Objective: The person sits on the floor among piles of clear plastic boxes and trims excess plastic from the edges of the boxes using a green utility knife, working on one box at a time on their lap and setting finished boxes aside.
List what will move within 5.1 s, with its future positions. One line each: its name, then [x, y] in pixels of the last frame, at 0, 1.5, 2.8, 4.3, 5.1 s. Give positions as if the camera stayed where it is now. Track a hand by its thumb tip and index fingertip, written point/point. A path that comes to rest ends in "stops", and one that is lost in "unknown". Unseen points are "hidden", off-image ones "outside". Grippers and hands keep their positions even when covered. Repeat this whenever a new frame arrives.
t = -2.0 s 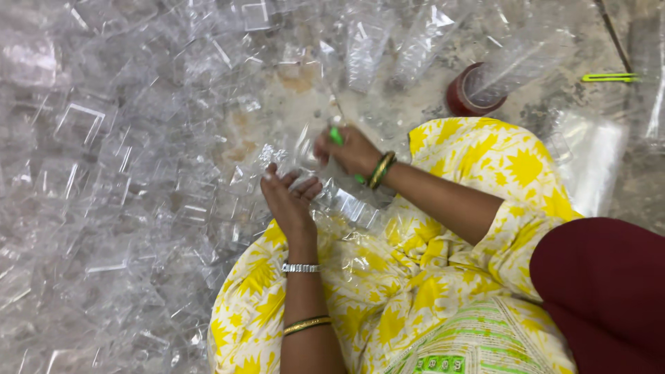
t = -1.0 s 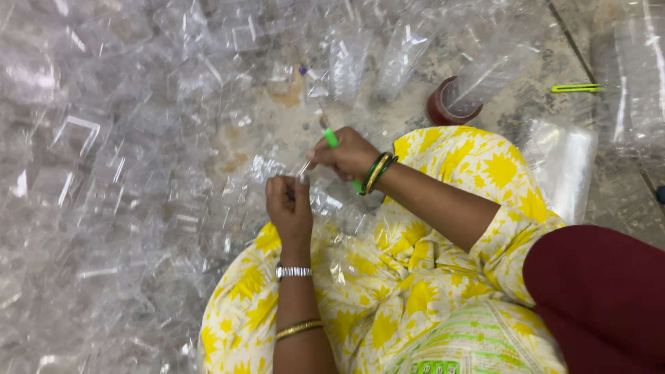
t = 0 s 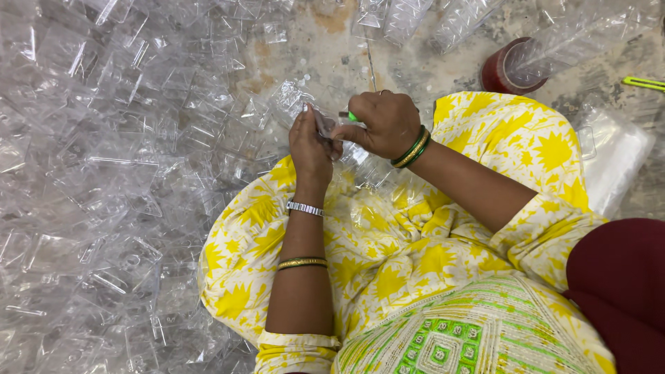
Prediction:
green utility knife: [356, 116] [377, 122] [361, 122] [403, 96] [413, 99]
clear plastic box: [325, 125] [338, 112] [324, 112] [350, 117] [356, 113]
left hand: [304, 107]/[316, 123] [332, 118]/[322, 103] [302, 98]/[308, 98] [326, 96]/[341, 79] [348, 102]/[353, 100]
right hand: [334, 136]/[362, 116] [374, 112]/[352, 106] [338, 154]/[358, 119] [368, 111]/[366, 102] [378, 115]/[373, 109]

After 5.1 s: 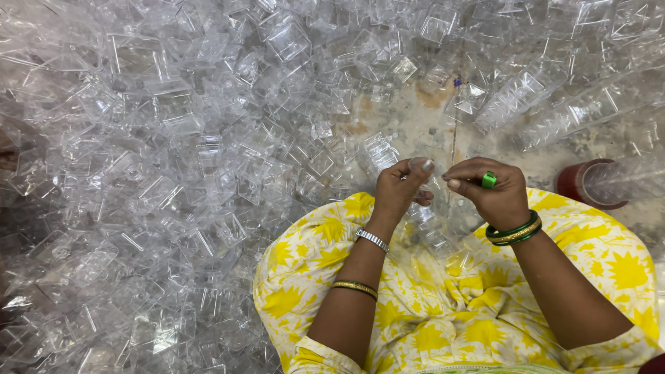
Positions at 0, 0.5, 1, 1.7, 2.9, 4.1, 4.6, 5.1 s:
green utility knife: [488, 181] [486, 182] [495, 172] [455, 157] [576, 110] [454, 186] [510, 148] [549, 109]
clear plastic box: [430, 177] [429, 174] [431, 168] [415, 169] hidden [405, 180] [474, 118] hidden
left hand: [425, 165]/[428, 165] [431, 168]/[429, 164] [423, 167]/[429, 154] [425, 183]/[406, 147] [392, 154]/[390, 143] [384, 151]/[413, 161] [375, 151]/[395, 145] [387, 155]/[394, 151]
right hand: [451, 184]/[449, 178] [447, 187]/[446, 179] [452, 175]/[453, 167] [424, 175]/[453, 155] [545, 98]/[539, 101] [418, 196]/[455, 191] [490, 139]/[487, 133] [541, 97]/[546, 107]

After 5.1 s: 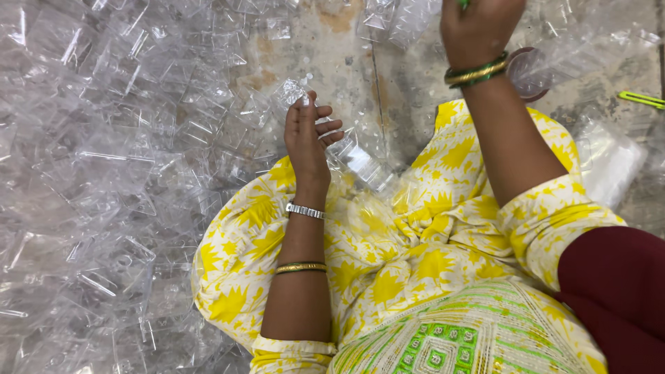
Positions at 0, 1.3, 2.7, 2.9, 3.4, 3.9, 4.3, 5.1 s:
green utility knife: [463, 3] [395, 91] [392, 102] [381, 111] [399, 92] [406, 85] [422, 82] [422, 75]
clear plastic box: [377, 19] [356, 119] [345, 114] [347, 116] [354, 90] [357, 91] [374, 103] [382, 107]
left hand: [306, 102]/[314, 95] [346, 101]/[349, 98] [333, 96]/[341, 109] [335, 96]/[342, 117] [344, 98]/[354, 107] [348, 103]/[346, 101] [370, 116]/[367, 110] [371, 117]/[369, 113]
right hand: outside/[461, 1] [365, 106]/[362, 95] [364, 109]/[357, 99] [365, 114]/[361, 103] [381, 77]/[381, 75] [385, 76]/[380, 81] [401, 79]/[393, 95] [404, 78]/[399, 97]

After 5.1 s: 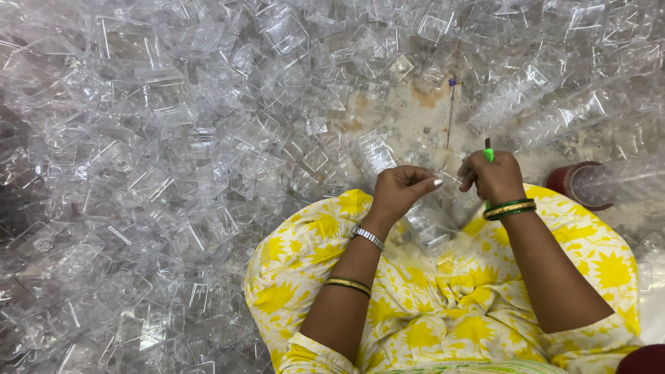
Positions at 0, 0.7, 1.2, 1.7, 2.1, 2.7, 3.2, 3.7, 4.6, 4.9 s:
green utility knife: [488, 159] [458, 171] [465, 168] [471, 164] [466, 185] [560, 104] [504, 100] [406, 60] [436, 158] [440, 155]
clear plastic box: [449, 175] [429, 158] [433, 156] [427, 154] [427, 168] hidden hidden hidden hidden hidden
clear plastic box: [401, 68] [401, 68] [401, 68] [401, 68] [401, 68] [401, 68] [401, 68] [380, 69] [395, 170] [395, 169]
left hand: [432, 182]/[431, 178] [418, 167]/[412, 166] [419, 166]/[411, 162] [399, 156]/[397, 157] [404, 159]/[412, 167] [381, 153]/[383, 152] [398, 169]/[390, 165] [389, 164]/[388, 163] [370, 149]/[397, 162] [373, 150]/[397, 165]
right hand: [471, 157]/[462, 172] [448, 156]/[445, 157] [452, 155]/[448, 157] [447, 154]/[446, 159] [445, 162]/[441, 171] [553, 90]/[554, 98] [497, 90]/[495, 80] [391, 56]/[396, 44] [409, 187]/[433, 153] [412, 183]/[437, 153]

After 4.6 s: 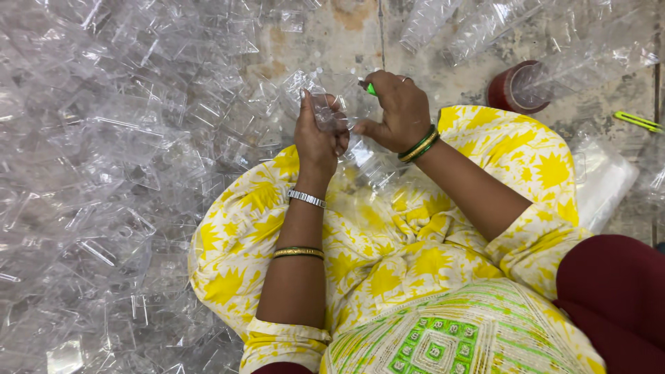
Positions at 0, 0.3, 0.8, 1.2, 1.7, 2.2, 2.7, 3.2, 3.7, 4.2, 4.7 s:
green utility knife: [372, 89] [375, 85] [365, 100] [385, 100] [421, 96] [415, 104] [420, 100] [438, 91] [451, 84] [437, 119] [434, 135]
clear plastic box: [332, 112] [332, 111] [323, 111] [332, 94] [383, 83] [380, 98] [392, 95] [407, 113] [409, 107] [398, 136] [399, 152]
left hand: [300, 94]/[333, 103] [303, 94]/[334, 106] [296, 97]/[313, 98] [311, 95]/[311, 93] [368, 91]/[367, 77] [366, 98]/[364, 112] [372, 107]/[378, 107] [389, 132]/[395, 123] [389, 133]/[393, 122] [386, 138]/[391, 133] [394, 147]/[397, 147]
right hand: [349, 129]/[369, 85] [352, 125]/[373, 83] [343, 119]/[368, 106] [361, 96]/[373, 102] [403, 67]/[400, 69] [400, 75]/[397, 80] [412, 71]/[406, 79] [425, 82]/[411, 82] [433, 86]/[421, 82] [417, 131]/[399, 126] [430, 134]/[393, 136]

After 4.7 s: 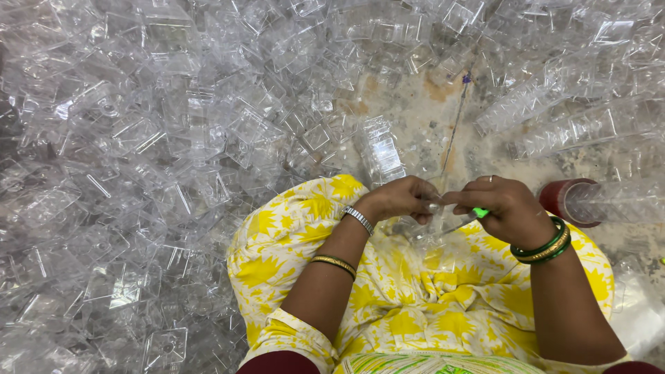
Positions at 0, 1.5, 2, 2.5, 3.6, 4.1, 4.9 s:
green utility knife: [482, 212] [487, 206] [496, 218] [470, 185] [462, 175] [458, 179] [444, 183]
clear plastic box: [441, 216] [440, 194] [442, 200] [437, 181] [433, 166] [431, 173] [427, 157]
left hand: [436, 210]/[439, 211] [431, 188]/[430, 191] [431, 188]/[432, 194] [430, 170]/[427, 169] [425, 167]/[426, 156] [422, 168]/[422, 165] [414, 155]/[414, 151]
right hand: [478, 209]/[444, 199] [480, 208]/[448, 202] [486, 223]/[453, 212] [450, 173]/[450, 165] [442, 165]/[441, 160] [440, 167]/[440, 162] [426, 168]/[431, 161]

